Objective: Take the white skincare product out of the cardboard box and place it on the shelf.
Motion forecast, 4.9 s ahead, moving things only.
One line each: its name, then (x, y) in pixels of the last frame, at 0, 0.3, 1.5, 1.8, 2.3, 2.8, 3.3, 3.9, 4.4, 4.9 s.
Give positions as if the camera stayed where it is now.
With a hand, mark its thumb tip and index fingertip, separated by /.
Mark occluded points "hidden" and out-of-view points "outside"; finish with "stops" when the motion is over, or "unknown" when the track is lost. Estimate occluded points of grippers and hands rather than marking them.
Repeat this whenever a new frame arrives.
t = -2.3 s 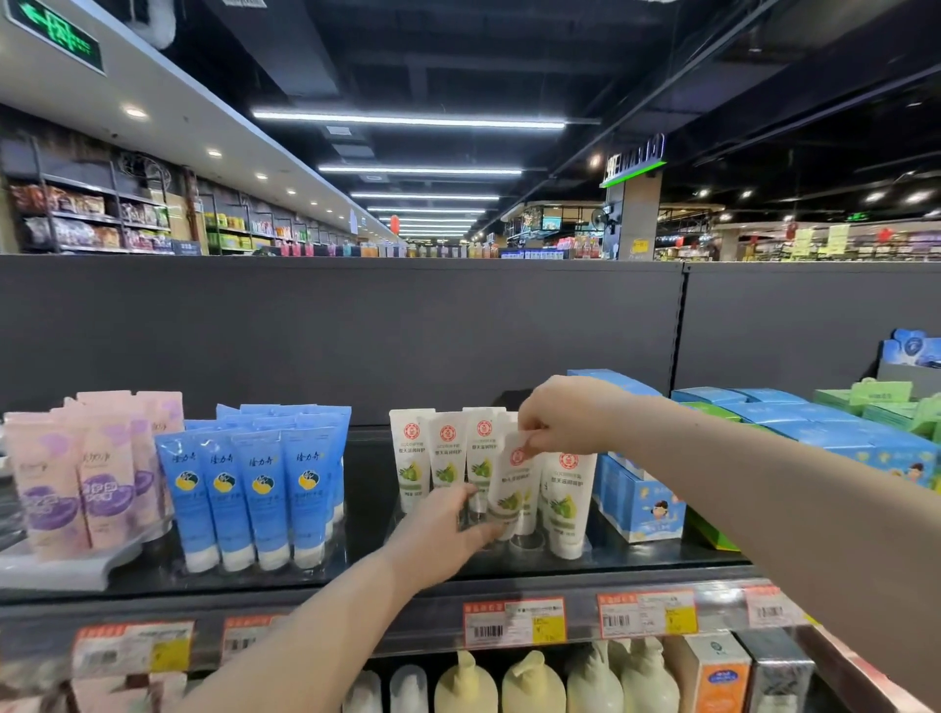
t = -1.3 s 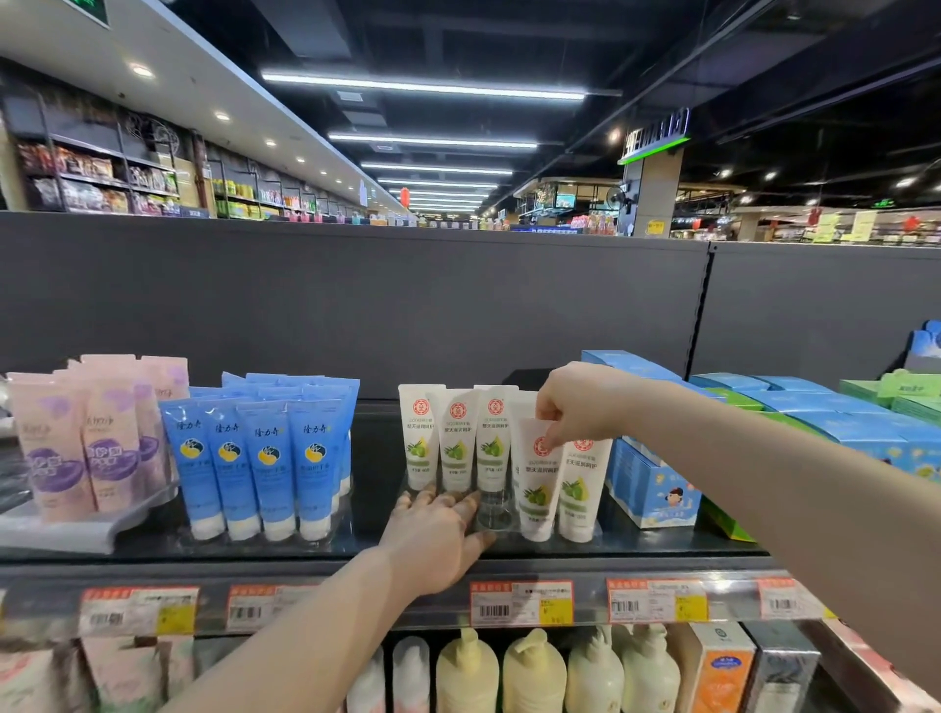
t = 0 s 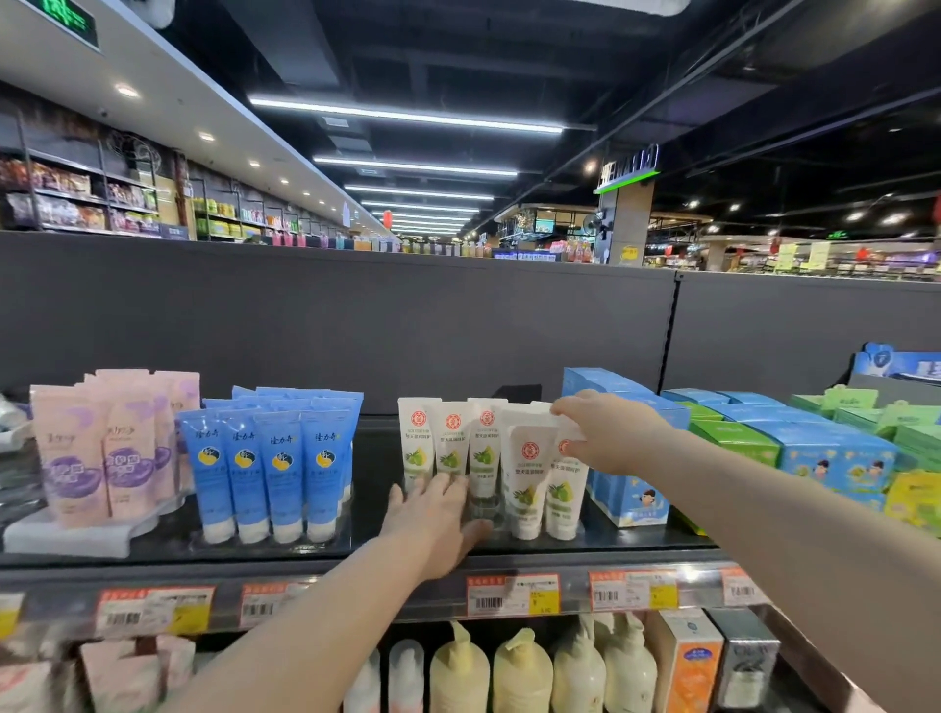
left hand: (486, 516)/(468, 467) (523, 530)/(502, 480) unknown
right hand: (561, 436)/(550, 413) (597, 504)/(596, 443) unknown

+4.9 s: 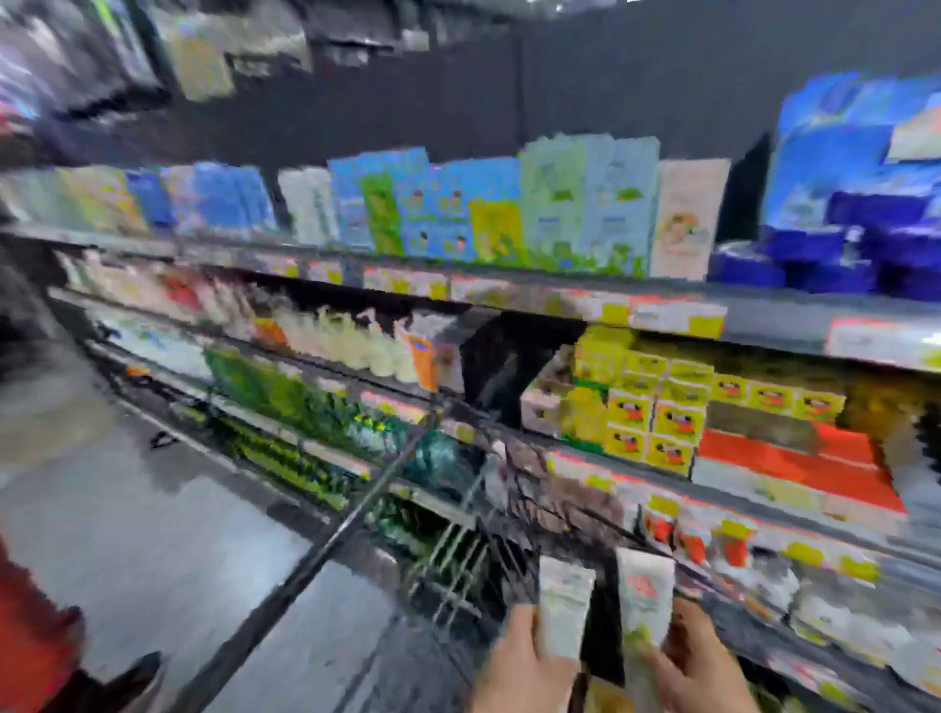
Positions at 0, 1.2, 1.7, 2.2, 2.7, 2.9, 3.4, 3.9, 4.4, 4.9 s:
white skincare tube with green leaf print: (644, 617) outside outside (91, 193) (135, 150) (149, 149) (172, 158) (174, 161) (163, 160) (163, 160)
white skincare tube with green leaf print: (563, 615) outside outside (127, 236) (167, 184) (176, 178) (196, 181) (208, 187) (202, 178) (228, 172)
left hand: (572, 638)/(546, 609) outside outside (135, 248)/(130, 233) (177, 195)/(170, 181) (187, 189)/(178, 175) (208, 194)/(195, 178) (216, 198)/(209, 183) (214, 190)/(201, 174) (236, 187)/(228, 177)
right hand: (605, 641)/(639, 612) outside (46, 260)/(73, 233) (174, 214)/(179, 192) (209, 172)/(220, 163) (219, 169)/(232, 162) (245, 184)/(246, 178) (251, 189)/(258, 185) (258, 172)/(264, 166) (223, 159)/(239, 159)

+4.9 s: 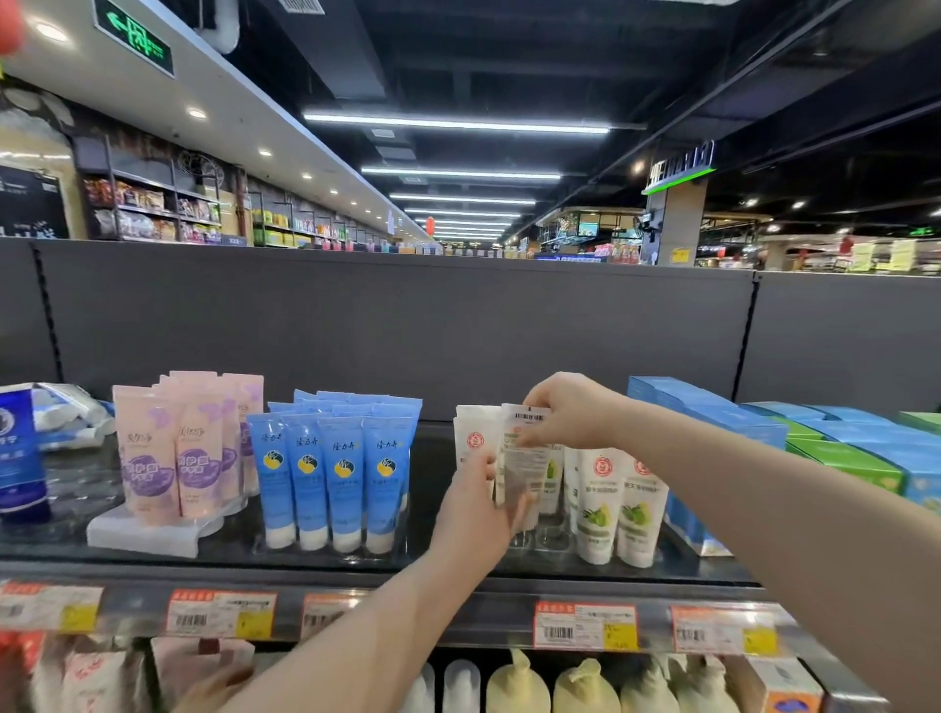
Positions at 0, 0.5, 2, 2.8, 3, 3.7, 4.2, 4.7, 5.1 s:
white skincare tube with green leaf print: (525, 460) (515, 465) (518, 466) (514, 471) (514, 471) (511, 474) (511, 474) hidden hidden
left hand: (525, 485)/(514, 468) (487, 531)/(478, 528) (486, 529)/(474, 527) (483, 535)/(474, 537) (482, 533)/(474, 534) (514, 525)/(495, 476) outside/(707, 601) unknown
right hand: (513, 436)/(522, 430) (507, 442)/(511, 429) (510, 426)/(543, 428) (511, 443)/(531, 430) (511, 445)/(530, 434) (576, 479)/(573, 436) (862, 707)/(849, 588) unknown

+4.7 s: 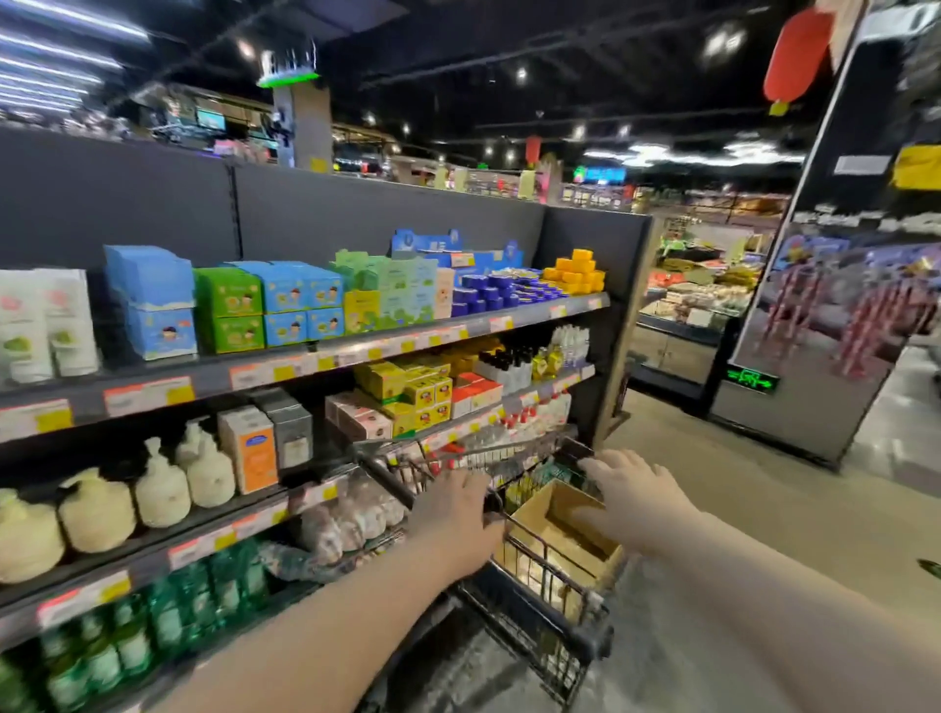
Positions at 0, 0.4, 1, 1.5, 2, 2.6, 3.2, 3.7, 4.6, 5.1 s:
white skincare tube with green leaf print: hidden hidden (553, 570) (553, 570) (553, 570) (557, 567) (551, 536) (513, 449) (435, 502) (253, 479)
white skincare tube with green leaf print: hidden hidden hidden (543, 573) (543, 573) (542, 573) (541, 548) (508, 461) (397, 656) (155, 645)
left hand: (506, 511)/(488, 468) (636, 532)/(613, 492) (601, 496)/(580, 483) (568, 509)/(544, 502) (559, 554)/(538, 555) (554, 574)/(537, 579) (551, 549)/(539, 553) (517, 464)/(509, 465) (434, 641)/(387, 682) (203, 638)/(160, 648)
right hand: (566, 500)/(573, 449) (693, 537)/(694, 500) (653, 488)/(650, 474) (591, 505)/(581, 496) (567, 545)/(559, 542) (560, 568)/(560, 561) (554, 538)/(547, 533) (520, 454)/(510, 447) (451, 518)/(409, 476) (251, 482)/(224, 445)

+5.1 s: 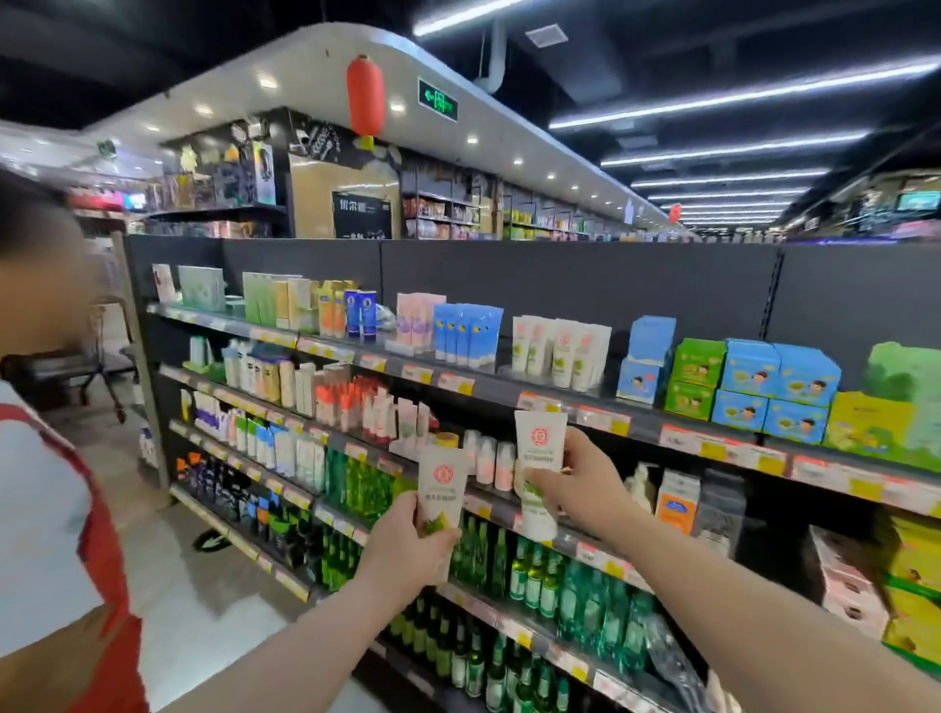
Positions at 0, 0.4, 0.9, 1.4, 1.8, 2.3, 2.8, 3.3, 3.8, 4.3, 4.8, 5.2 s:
white skincare tube with green leaf print: (540, 470) (544, 384) (539, 332) (532, 321) (542, 333) (549, 340) (557, 341) (546, 339) (554, 346) (554, 349) hidden hidden
white skincare tube with green leaf print: (440, 504) (479, 392) (495, 348) (500, 331) (506, 330) (509, 330) (510, 330) (514, 333) (515, 337) (516, 334) (532, 336) (535, 342)
left hand: (456, 526)/(441, 509) (491, 405)/(482, 393) (504, 359)/(499, 348) (507, 341)/(505, 331) (513, 340)/(510, 329) (516, 339)/(513, 328) (517, 339)/(515, 328) (520, 342)/(518, 332) (522, 346)/(520, 337) (523, 343)/(522, 332) (537, 353)/(537, 341) (526, 373)/(531, 368)
right hand: (527, 466)/(534, 436) (537, 378)/(540, 363) (535, 324)/(541, 314) (528, 310)/(537, 304) (542, 323)/(544, 314) (549, 325)/(554, 321) (556, 325)/(571, 321) (553, 327)/(556, 314) (552, 330)/(563, 326) (553, 337)/(563, 333) (532, 325)/(538, 321) (540, 333)/(541, 328)

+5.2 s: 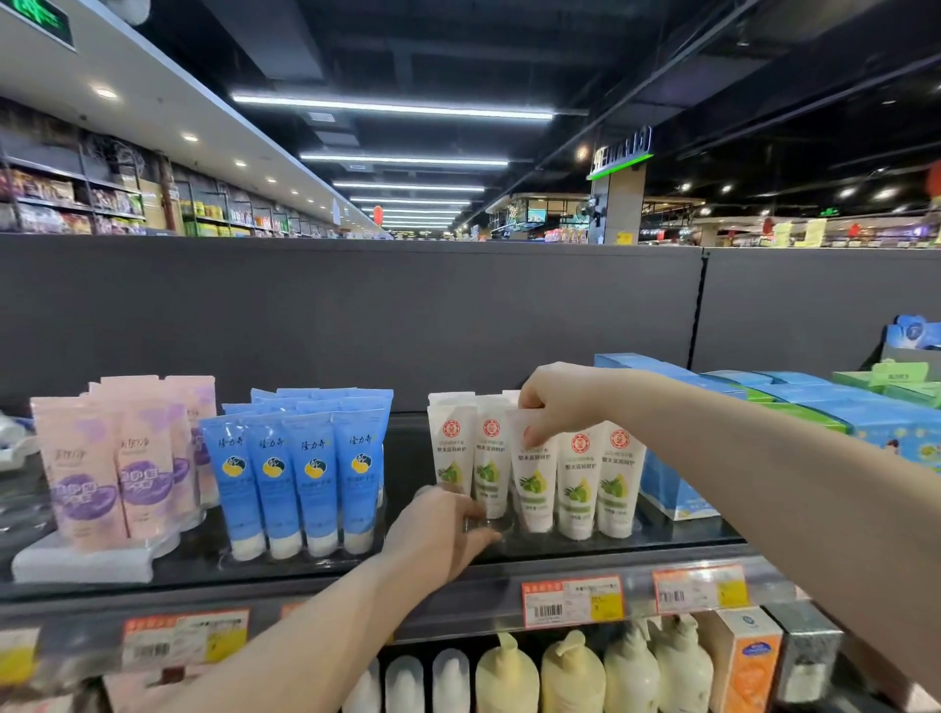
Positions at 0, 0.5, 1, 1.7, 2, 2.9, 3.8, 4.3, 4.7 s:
left hand: (497, 528)/(486, 505) (483, 524)/(483, 509) (481, 521)/(487, 512) (484, 520)/(484, 515) (483, 519)/(485, 514) outside unknown
right hand: (520, 440)/(532, 432) (523, 445)/(519, 433) (521, 452)/(520, 428) (566, 436)/(567, 419) (565, 435)/(573, 426) outside unknown

